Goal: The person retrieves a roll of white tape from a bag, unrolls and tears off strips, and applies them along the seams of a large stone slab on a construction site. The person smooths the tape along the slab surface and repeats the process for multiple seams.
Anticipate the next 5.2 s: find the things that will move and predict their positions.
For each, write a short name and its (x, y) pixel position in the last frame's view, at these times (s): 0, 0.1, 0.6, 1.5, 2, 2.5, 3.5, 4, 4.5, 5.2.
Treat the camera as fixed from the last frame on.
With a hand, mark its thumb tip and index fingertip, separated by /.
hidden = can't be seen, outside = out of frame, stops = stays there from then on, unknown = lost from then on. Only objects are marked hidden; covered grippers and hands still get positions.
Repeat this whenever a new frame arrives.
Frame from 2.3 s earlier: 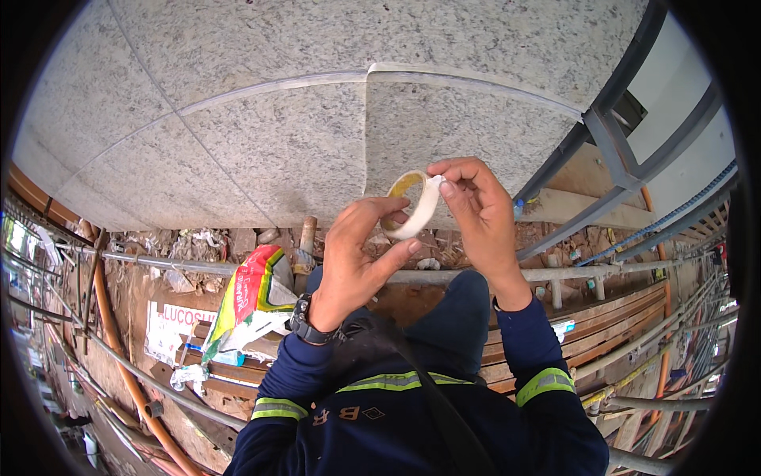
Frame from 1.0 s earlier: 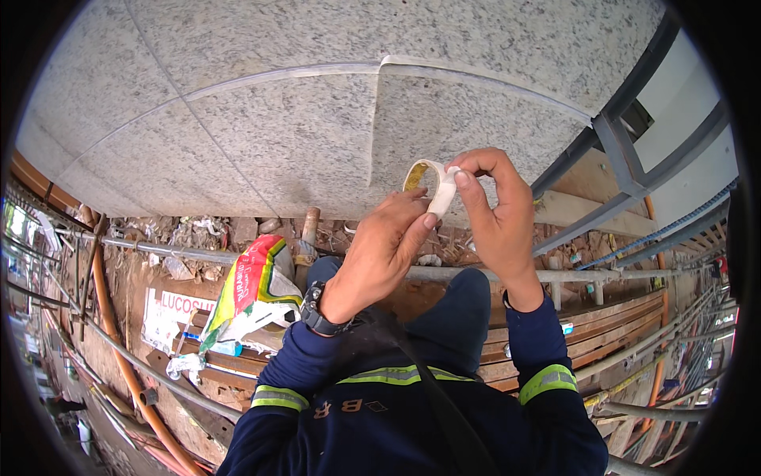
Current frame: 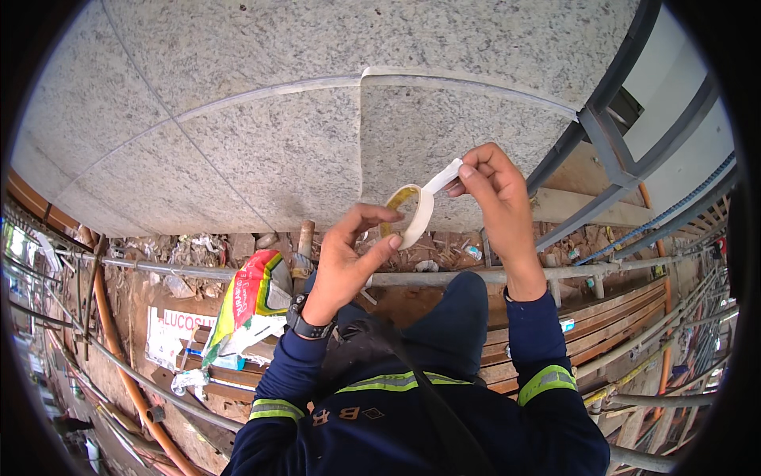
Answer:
roll of white masking tape: (408, 217) (416, 206) (418, 228) (423, 250) (408, 250) (402, 257) (362, 233) (351, 218) (331, 204) (313, 202)
left hand: (398, 238)/(394, 218) (400, 232)/(389, 197) (427, 224)/(415, 175) (412, 229)/(410, 184) (384, 224)/(401, 206) (366, 226)/(388, 213) (351, 211)/(365, 194) (334, 200)/(347, 188) (318, 184)/(331, 178) (297, 177)/(307, 170)
right hand: (462, 169)/(460, 167) (458, 171)/(456, 170) (451, 176)/(450, 174) (440, 207)/(436, 193) (454, 202)/(455, 192) (454, 243)/(450, 228) (401, 289)/(394, 283) (410, 291)/(402, 287) (415, 298)/(409, 295) (426, 303)/(420, 299)

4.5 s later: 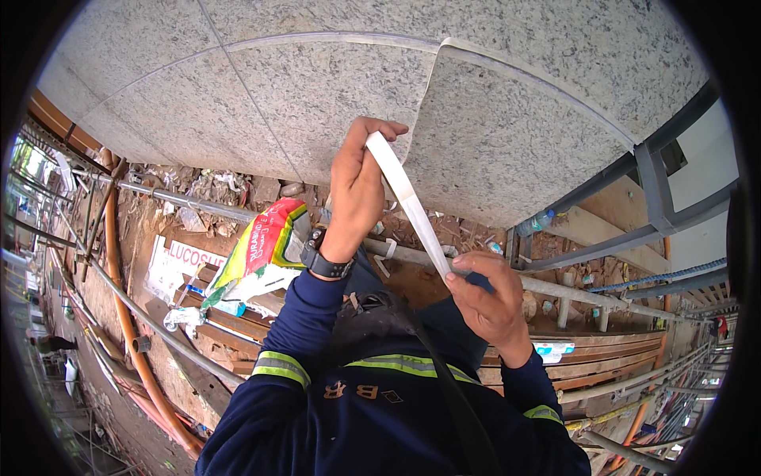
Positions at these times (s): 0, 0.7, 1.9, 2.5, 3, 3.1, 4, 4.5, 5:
roll of white masking tape: (388, 164) (367, 157) (385, 175) (403, 177) (394, 178) (385, 172) (385, 178) (364, 170) (351, 167)
left hand: (378, 140)/(393, 136) (354, 128)/(367, 122) (369, 142)/(382, 138) (361, 181)/(353, 153) (391, 171)/(421, 180) (377, 160)/(409, 173) (399, 192)/(406, 156) (360, 157)/(384, 162) (315, 144)/(339, 146)
right hand: (450, 284)/(448, 279) (456, 290)/(454, 286) (417, 224)/(429, 200) (427, 205)/(435, 202) (421, 227)/(431, 222) (428, 233)/(438, 229) (458, 262)/(467, 259) (460, 270)/(468, 267) (473, 275)/(481, 273)

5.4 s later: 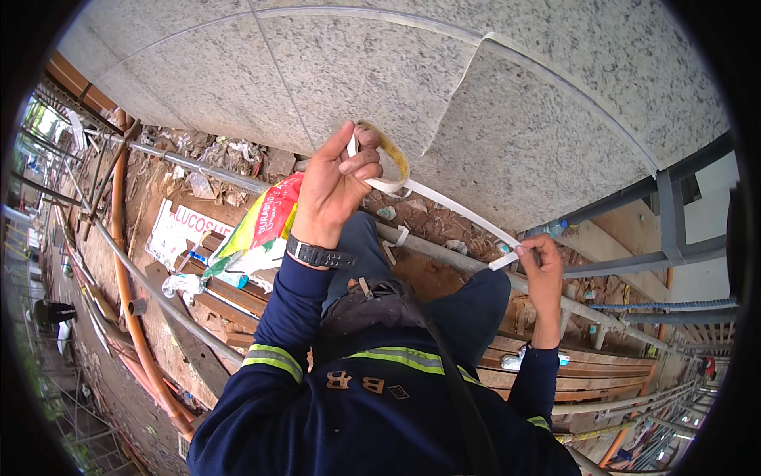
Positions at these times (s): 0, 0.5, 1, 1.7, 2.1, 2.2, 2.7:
roll of white masking tape: (379, 158) (415, 174) (422, 184) (443, 240) (443, 231) (437, 221) (427, 197)
left hand: (344, 123)/(353, 130) (376, 136)/(376, 158) (384, 145)/(384, 168) (427, 251)/(412, 276) (451, 246)/(451, 234) (452, 244)/(449, 216) (444, 230)/(452, 188)
right hand: (518, 248)/(523, 248) (442, 235)/(460, 195) (448, 229)/(457, 221) (550, 200)/(556, 192) (550, 212)/(563, 204) (539, 223)/(553, 210) (454, 233)/(480, 186)

